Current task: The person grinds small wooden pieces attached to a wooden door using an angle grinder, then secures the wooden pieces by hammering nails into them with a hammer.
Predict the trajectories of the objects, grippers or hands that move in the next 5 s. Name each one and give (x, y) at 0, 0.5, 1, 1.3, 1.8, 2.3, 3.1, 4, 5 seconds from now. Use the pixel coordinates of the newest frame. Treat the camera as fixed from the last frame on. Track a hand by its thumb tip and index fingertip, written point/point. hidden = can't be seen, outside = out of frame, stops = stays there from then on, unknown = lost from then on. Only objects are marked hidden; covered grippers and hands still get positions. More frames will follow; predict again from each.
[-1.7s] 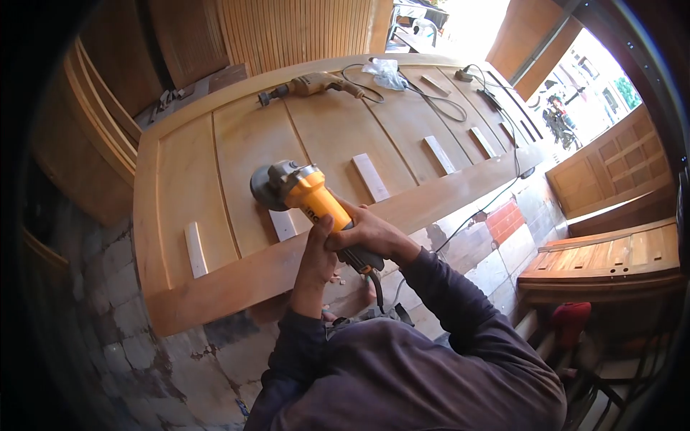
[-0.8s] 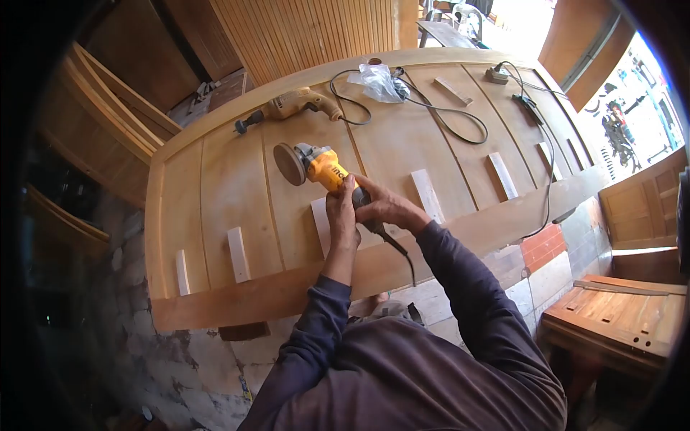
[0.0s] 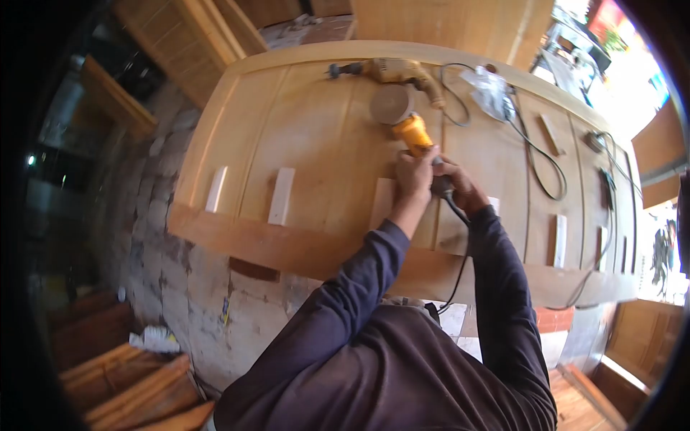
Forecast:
clear plastic bag of nails: (489, 92) (489, 92) (489, 92) (489, 92) (489, 92) (489, 92) (489, 92) (489, 92) (485, 105)
left hand: (432, 147)/(424, 153) (442, 150)/(409, 147) (437, 150)/(415, 154) (401, 178)/(402, 177) (224, 403)/(238, 426) (430, 277)/(427, 255) (471, 227)/(466, 206) (495, 85)/(499, 89) (478, 99)/(472, 100)
right hand: (434, 169)/(422, 155) (431, 170)/(431, 161) (439, 175)/(451, 151) (517, 267)/(536, 239) (445, 375)/(457, 368) (429, 395)/(435, 395) (482, 367)/(485, 365) (518, 351)/(515, 353) (529, 343)/(527, 346)

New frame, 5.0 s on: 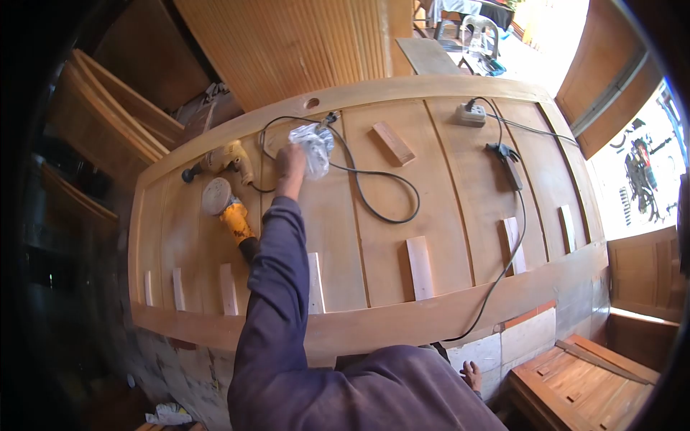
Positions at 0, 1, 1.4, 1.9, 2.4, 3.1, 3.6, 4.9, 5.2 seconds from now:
claw hammer: (507, 164) (507, 164) (507, 164) (507, 164) (507, 164) (507, 164) (507, 164) (573, 208) (591, 228)
clear plastic bag of nails: (313, 148) (320, 149) (323, 150) (325, 154) (321, 154) (314, 154) stops
left hand: (302, 146)/(299, 149) (302, 138)/(295, 140) (322, 152)/(308, 145) (318, 145)/(309, 141) (312, 143)/(308, 144) (305, 138)/(302, 136) (318, 206)/(315, 204) (473, 194)/(473, 194) (474, 197)/(474, 188)
right hand: (466, 361)/(472, 360) (467, 357)/(470, 356) (466, 351)/(473, 348) (463, 350)/(471, 347) (462, 349)/(470, 346) (460, 358)/(466, 357) (530, 298)/(547, 286) (568, 228)/(577, 215) (579, 244)/(592, 235)

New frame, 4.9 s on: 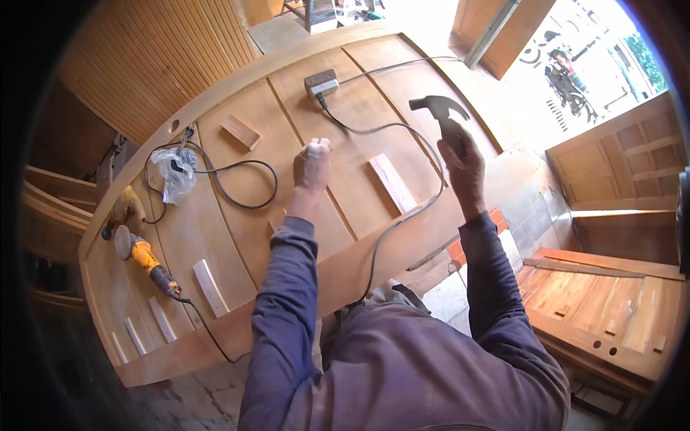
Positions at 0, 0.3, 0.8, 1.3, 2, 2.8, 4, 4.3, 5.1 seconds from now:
claw hammer: (445, 119) (478, 132) (492, 152) (513, 152) (518, 155) (513, 149) (492, 123) stops
small metal nail: (320, 141) (323, 148) (350, 177) (380, 213) (456, 131) (454, 133) (460, 131) stops
left hand: (323, 148)/(324, 148) (321, 151)/(318, 142) (426, 213)/(424, 211) (391, 207)/(387, 205) (461, 129)/(457, 129) stops
right hand: (442, 142)/(452, 124) (464, 154)/(481, 139) (482, 164)/(481, 162) (505, 160)/(501, 161) (516, 167)/(514, 165) (513, 162)/(510, 162) (501, 140)/(499, 134) (492, 138)/(492, 131) (497, 137)/(498, 131)

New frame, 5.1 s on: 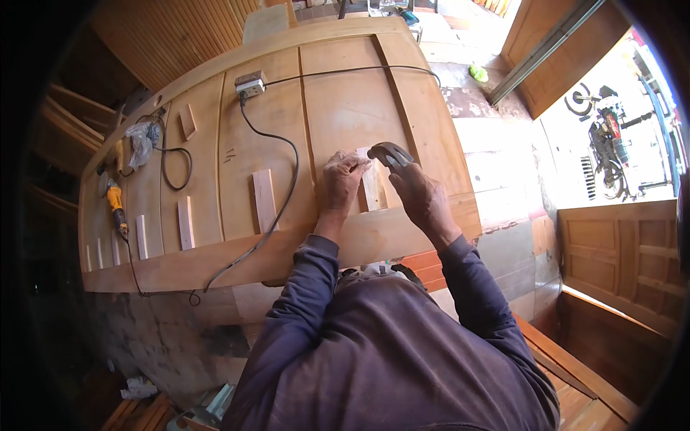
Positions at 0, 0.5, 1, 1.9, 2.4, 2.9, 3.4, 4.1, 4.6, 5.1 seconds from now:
claw hammer: (392, 157) (391, 157) (395, 150) (388, 159) (395, 146) (386, 157) (398, 151) (443, 165) (442, 166) (447, 168)
small metal nail: (230, 159) (230, 159) (230, 159) (230, 159) (230, 159) (230, 159) (230, 159) (230, 159) (228, 154) (230, 175)
left hand: (367, 165)/(364, 159) (373, 192)/(340, 162) (375, 194)/(338, 164) (372, 194)/(336, 163) (374, 193)/(335, 162) (374, 194)/(334, 163) (371, 191)/(333, 162) (280, 188)/(276, 187) (233, 151)/(230, 154) (213, 182)/(214, 179)
right hand: (394, 181)/(402, 172) (394, 178)/(401, 172) (395, 173)/(399, 160) (391, 177)/(397, 169) (387, 171)/(393, 156) (388, 176)/(392, 164) (399, 168)/(403, 166) (440, 181)/(434, 179) stops

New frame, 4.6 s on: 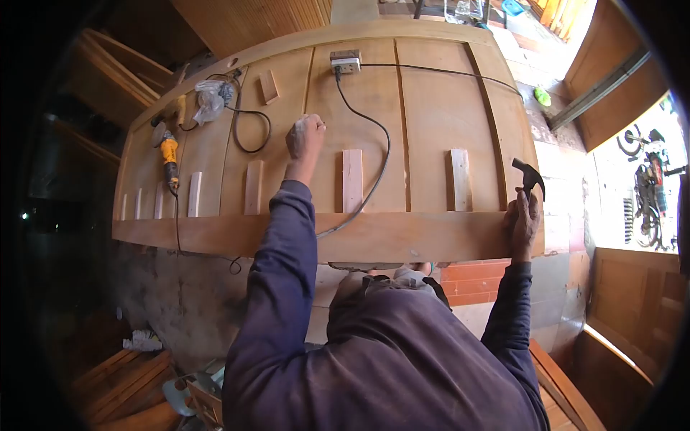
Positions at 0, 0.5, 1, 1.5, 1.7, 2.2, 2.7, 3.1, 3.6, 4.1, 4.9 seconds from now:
claw hammer: (528, 181) (532, 184) (531, 183) (531, 179) (529, 181) (529, 179) (528, 179) (523, 176) (389, 156) (383, 155) (357, 154)
small metal nail: (316, 126) (316, 147) (316, 169) (313, 168) (332, 159) (349, 157) stops
left hand: (322, 124)/(318, 126) (299, 150)/(300, 147) (312, 174)/(319, 165) (311, 169)/(310, 165) (329, 158)/(328, 157) (349, 156)/(344, 154) (348, 157)/(344, 155) (349, 159)/(345, 156) stops
right hand: (522, 193)/(517, 190) (525, 193)/(520, 193) (523, 189)/(519, 193) (523, 190)/(519, 192) (521, 190)/(518, 188) (521, 189)/(518, 186) (520, 189)/(518, 186) (514, 189)/(512, 185) (387, 177)/(396, 173) (382, 177)/(391, 170) (359, 175)/(365, 163)

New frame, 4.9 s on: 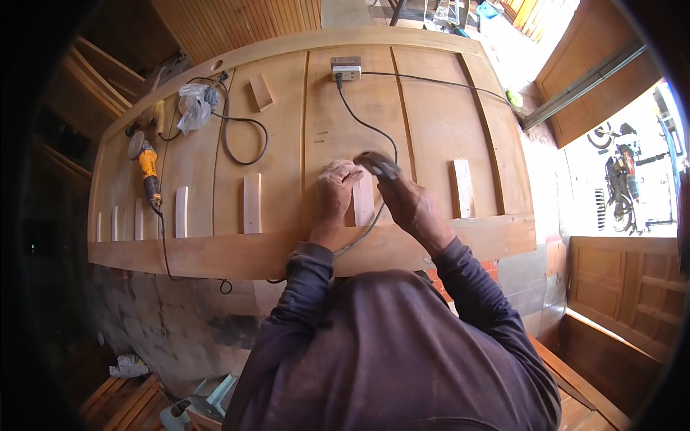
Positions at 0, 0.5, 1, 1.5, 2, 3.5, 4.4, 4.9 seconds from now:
claw hammer: (379, 168) (384, 164) (380, 166) (385, 153) (395, 156) (413, 172) (433, 190) (441, 188)
small metal nail: (319, 141) (319, 141) (319, 141) (319, 141) (319, 141) (319, 141) (322, 136) (295, 148)
left hand: (362, 174)/(357, 170) (355, 171)/(353, 167) (350, 167)/(349, 154) (350, 167)/(349, 154) (349, 167)/(345, 151) (329, 158)/(318, 139) (322, 145)/(323, 133) (307, 152)/(305, 155)
right hand: (383, 190)/(389, 177) (386, 187)/(392, 178) (387, 187)/(389, 175) (388, 179)/(390, 162) (383, 184)/(388, 165) (411, 194)/(413, 184) (435, 208)/(433, 200) (441, 207)/(437, 199)

